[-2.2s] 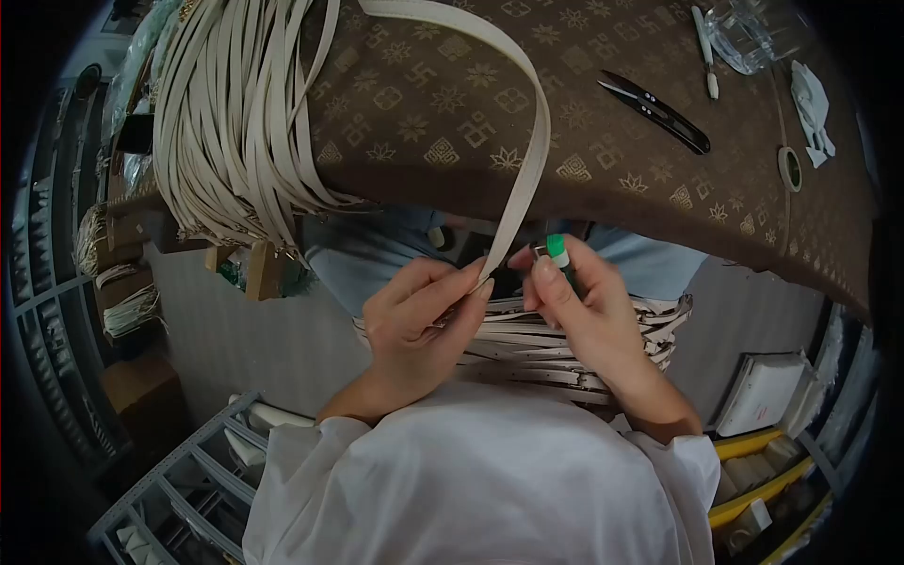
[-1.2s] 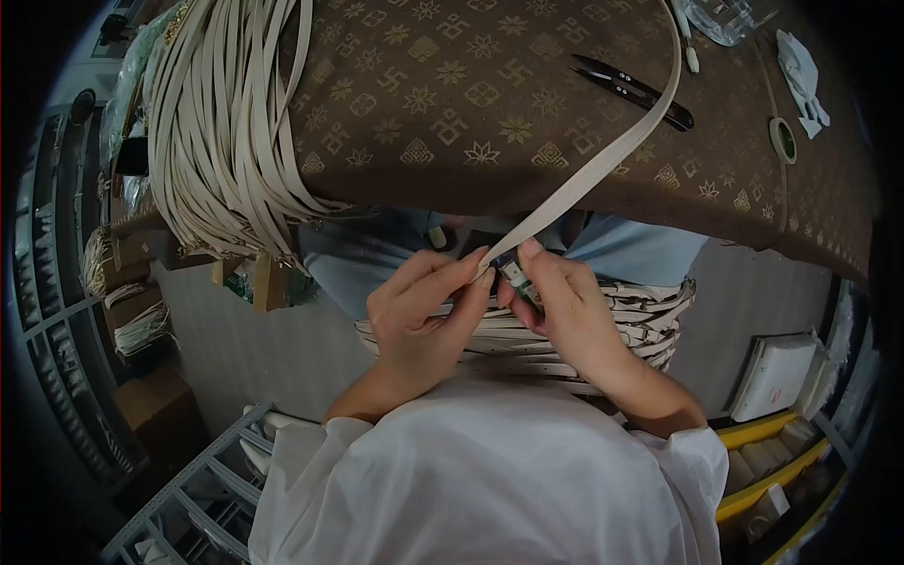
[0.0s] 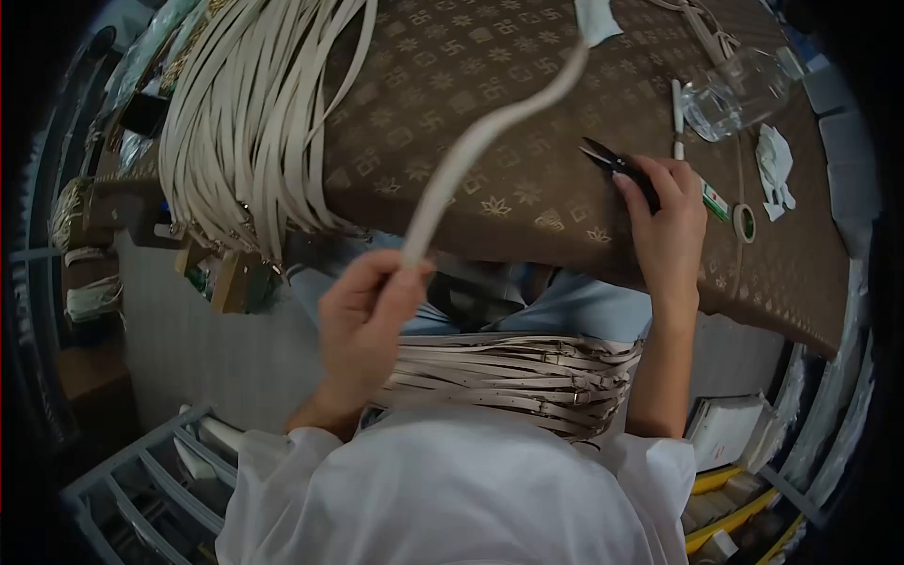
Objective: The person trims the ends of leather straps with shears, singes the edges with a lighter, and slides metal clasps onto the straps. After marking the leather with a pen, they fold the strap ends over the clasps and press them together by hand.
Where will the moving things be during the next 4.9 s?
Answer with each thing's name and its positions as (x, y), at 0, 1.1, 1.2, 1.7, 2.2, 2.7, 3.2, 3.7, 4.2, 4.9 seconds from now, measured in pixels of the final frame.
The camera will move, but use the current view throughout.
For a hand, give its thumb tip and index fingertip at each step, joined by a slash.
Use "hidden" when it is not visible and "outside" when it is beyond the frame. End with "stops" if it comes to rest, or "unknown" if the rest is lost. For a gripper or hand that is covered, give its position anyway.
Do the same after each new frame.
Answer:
beige leather strap with gold clasps: (487, 127) (552, 170) (554, 170) (557, 170) (563, 129) (472, 181) (465, 263) (523, 209) (535, 263) (533, 266)
black thread shears: (626, 172) (534, 328) (534, 328) (534, 329) (605, 194) (523, 240) (554, 178) (546, 242) (623, 234) (610, 257)
left hand: (405, 279)/(416, 265) (471, 334)/(485, 326) (469, 331)/(486, 324) (474, 329)/(490, 326) (443, 378)/(445, 377) (315, 234)/(363, 219) (447, 337)/(473, 340) (470, 302)/(488, 262) (495, 294)/(513, 294) (504, 301)/(528, 285)
right hand: (641, 175)/(653, 159) (518, 342)/(523, 301) (520, 342)/(525, 300) (523, 341)/(528, 301) (553, 190)/(546, 205) (461, 254)/(448, 290) (529, 168)/(498, 169) (485, 256)/(478, 251) (583, 221)/(557, 228) (571, 252)/(546, 256)

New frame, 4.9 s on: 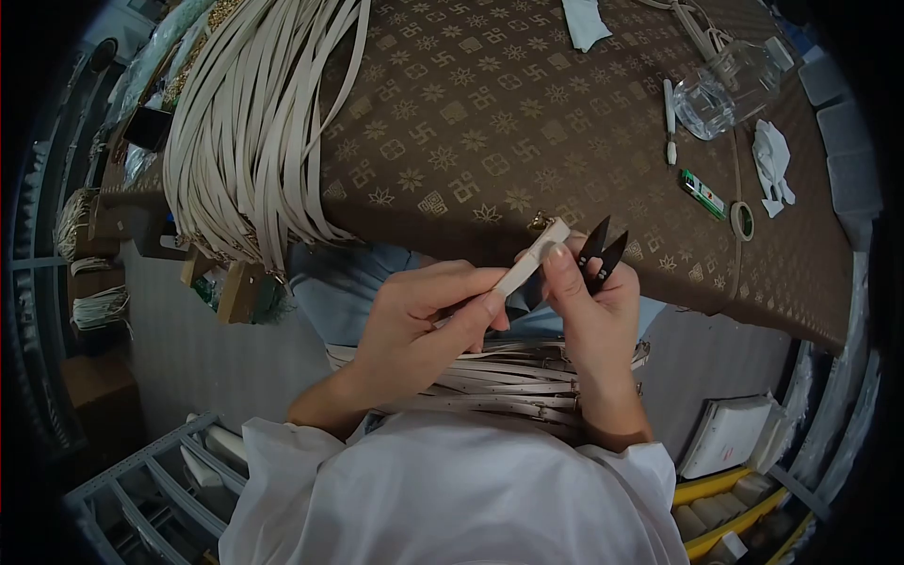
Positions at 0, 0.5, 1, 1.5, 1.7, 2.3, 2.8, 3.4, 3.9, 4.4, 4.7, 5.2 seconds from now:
beige leather strap with gold clasps: (520, 271) (503, 256) (503, 255) (513, 246) (510, 244) (499, 240) (473, 226) (481, 230) (482, 227) (481, 234) (505, 248) (525, 256)
green lighter: (702, 194) (702, 194) (702, 194) (702, 194) (702, 194) (702, 194) (696, 190) (515, 261) (501, 256) (545, 218) (558, 242) (580, 241)
black thread shears: (599, 260) (523, 290) (523, 286) (530, 286) (528, 288) (601, 181) (588, 153) stops
left hand: (492, 306)/(516, 289) (478, 295)/(498, 264) (479, 293)/(501, 268) (484, 289)/(506, 264) unknown
right hand: (557, 256)/(534, 261) (521, 305)/(535, 260) (522, 301)/(532, 261) (527, 304)/(541, 258) (525, 303)/(537, 260) (596, 206)/(619, 166) (704, 197)/(712, 176) (523, 229)/(505, 278) (518, 221)/(507, 277) (538, 218)/(516, 266) (507, 245)/(522, 240) (539, 249)/(541, 237)

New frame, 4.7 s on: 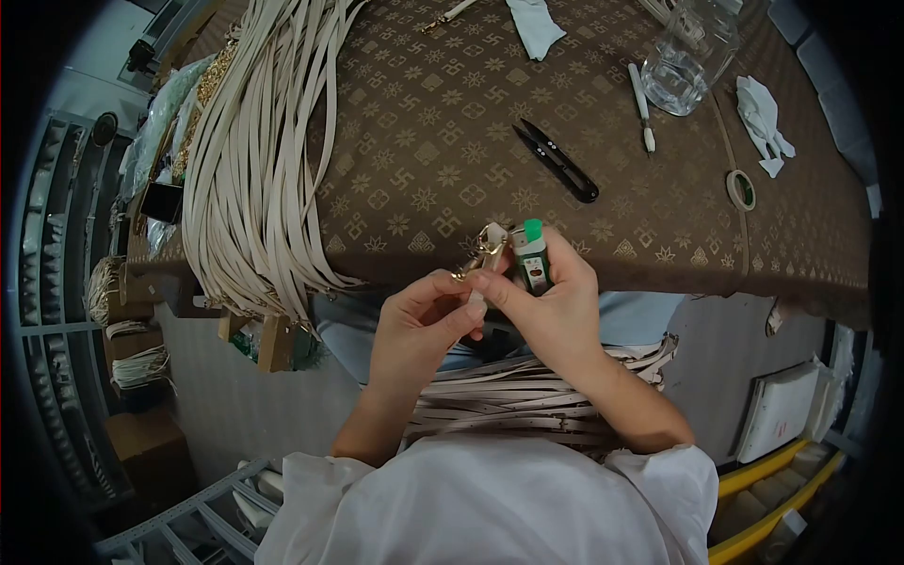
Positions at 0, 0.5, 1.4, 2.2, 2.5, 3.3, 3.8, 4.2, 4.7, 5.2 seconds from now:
beige leather strap with gold clasps: (483, 275) (500, 280) (472, 262) (451, 252) (466, 250) (470, 263) (471, 263) (487, 272) (502, 292) (509, 283)
green lighter: (533, 260) (554, 256) (646, 171) stops
black thread shears: (559, 162) (559, 162) (559, 162) (509, 255) (589, 229) (505, 299) (514, 294) (541, 273) (560, 258) (563, 268)
left hand: (473, 307)/(480, 282) (484, 312)/(493, 303) (461, 277)/(469, 289) (441, 285)/(458, 270) (450, 296)/(461, 280) (456, 305)/(466, 283) (456, 305)/(467, 285) (469, 314)/(482, 296) (493, 293)/(519, 315) (494, 309)/(516, 305)
right hand: (482, 273)/(498, 265) (508, 272)/(514, 259) (595, 168)/(610, 139) (494, 273)/(487, 245) (567, 229)/(557, 189) (509, 311)/(506, 268) (511, 304)/(512, 259) (505, 286)/(495, 267) (513, 261)/(504, 259) (514, 260)/(516, 286)

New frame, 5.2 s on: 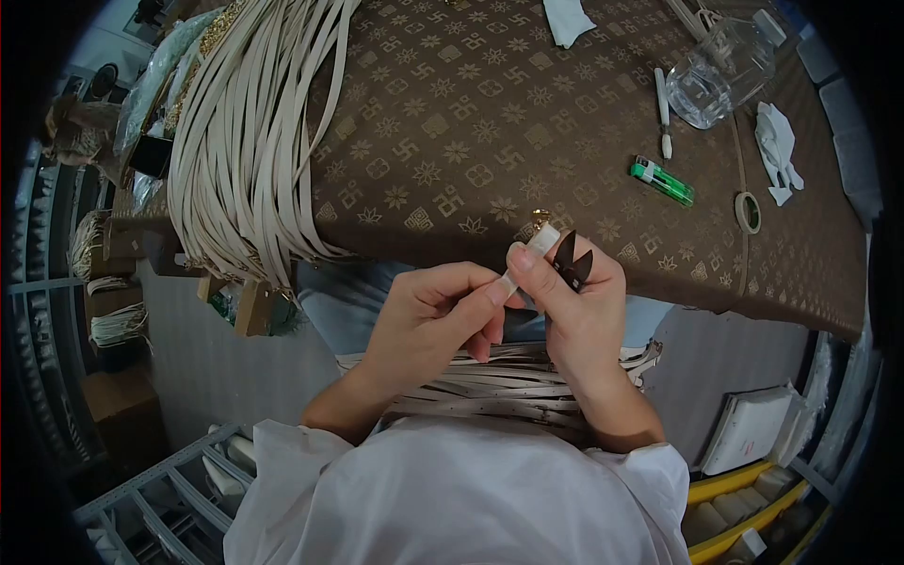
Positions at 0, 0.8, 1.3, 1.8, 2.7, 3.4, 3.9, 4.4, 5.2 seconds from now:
beige leather strap with gold clasps: (514, 274) (560, 340) (552, 340) (545, 311) (528, 293) (527, 290) (550, 328) (564, 452) hidden
beige leather strap with gold clasps: (336, 88) (336, 88) (336, 88) (336, 88) (336, 88) (336, 88) (336, 88) (353, 87) (388, 87)
black thread shears: (572, 266) (623, 342) (610, 347) (600, 322) (540, 331) (544, 319) (605, 329) (747, 426) (568, 246)
left hand: (494, 299)/(516, 298) (536, 355)/(551, 356) (534, 352)/(541, 358) (513, 341)/(536, 333) (496, 332)/(525, 310) (499, 326)/(526, 310) (523, 342)/(534, 347) (367, 432)/(381, 420) (364, 142)/(364, 148)
right hand: (525, 252)/(522, 278) (580, 320)/(577, 342) (568, 321)/(573, 348) (573, 330)/(577, 313) (532, 349)/(556, 309) (544, 339)/(566, 302) (570, 322)/(551, 317) (745, 419)/(735, 429) (514, 239)/(495, 241)

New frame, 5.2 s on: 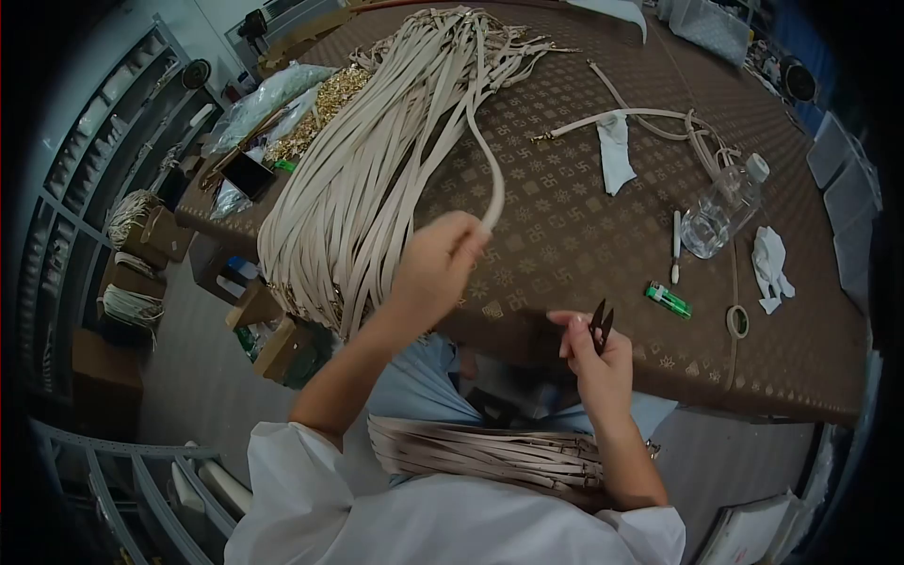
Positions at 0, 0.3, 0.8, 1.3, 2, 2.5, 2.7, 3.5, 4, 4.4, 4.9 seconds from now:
beige leather strap with gold clasps: (494, 206) (570, 239) (578, 279) (563, 297) (572, 297) (562, 296) (558, 293) (573, 296) (572, 325) (573, 328) (574, 335)
black thread shears: (600, 331) (611, 258) (645, 242) (562, 365) (572, 340) (557, 350) (547, 389) (565, 392) (572, 369) (585, 393) (544, 418)
left hand: (484, 243)/(480, 247) (528, 330)/(532, 333) (443, 403)/(454, 412) (487, 409)/(516, 398) (495, 401)/(506, 390) (494, 404)/(506, 403) (492, 400)/(504, 399) (502, 406)/(513, 401) (512, 427)/(527, 418) (506, 426)/(524, 408) (509, 428)/(527, 409)
right hand: (567, 325)/(552, 326) (578, 242)/(568, 257) (629, 226)/(622, 239) (536, 365)/(514, 373) (540, 340)/(529, 344) (531, 352)/(527, 364) (539, 397)/(548, 368) (543, 402)/(554, 378) (554, 372)/(533, 385) (569, 396)/(580, 369) (543, 432)/(552, 400)

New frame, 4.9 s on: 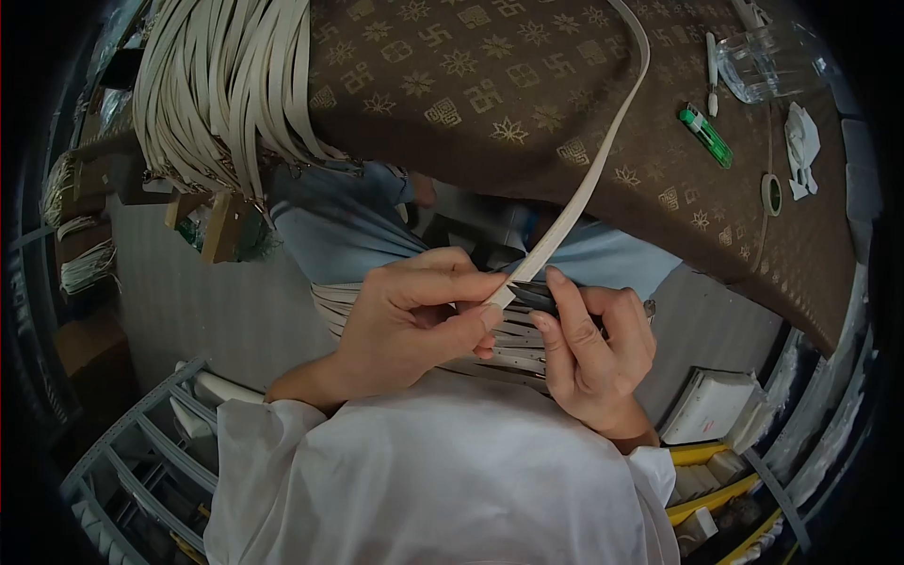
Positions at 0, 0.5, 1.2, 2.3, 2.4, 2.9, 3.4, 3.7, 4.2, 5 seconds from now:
beige leather strap with gold clasps: (599, 162) (600, 165) (329, 26) (408, 81) (395, 112) (477, 173) (534, 205) (539, 220) (541, 221) (531, 226)
black thread shears: (542, 298) (545, 297) (497, 313) (500, 134) (487, 202) (610, 97) (653, 160) (638, 199) (668, 179) (637, 178)
left hand: (487, 319)/(514, 286) (493, 321)/(516, 290) (302, 28)/(383, 9) outside outside (390, 260)/(410, 282) (450, 278)/(473, 280) (483, 270)/(509, 240) (481, 271)/(502, 239) (501, 268)/(522, 258)
right hand: (539, 317)/(556, 273) (542, 316)/(561, 275) (440, 352)/(479, 355) (447, 149)/(420, 166) (435, 198)/(415, 218) (584, 88)/(521, 103) (614, 149)/(555, 152) (583, 181)/(529, 186) (624, 164)/(562, 170) (602, 169)/(544, 188)

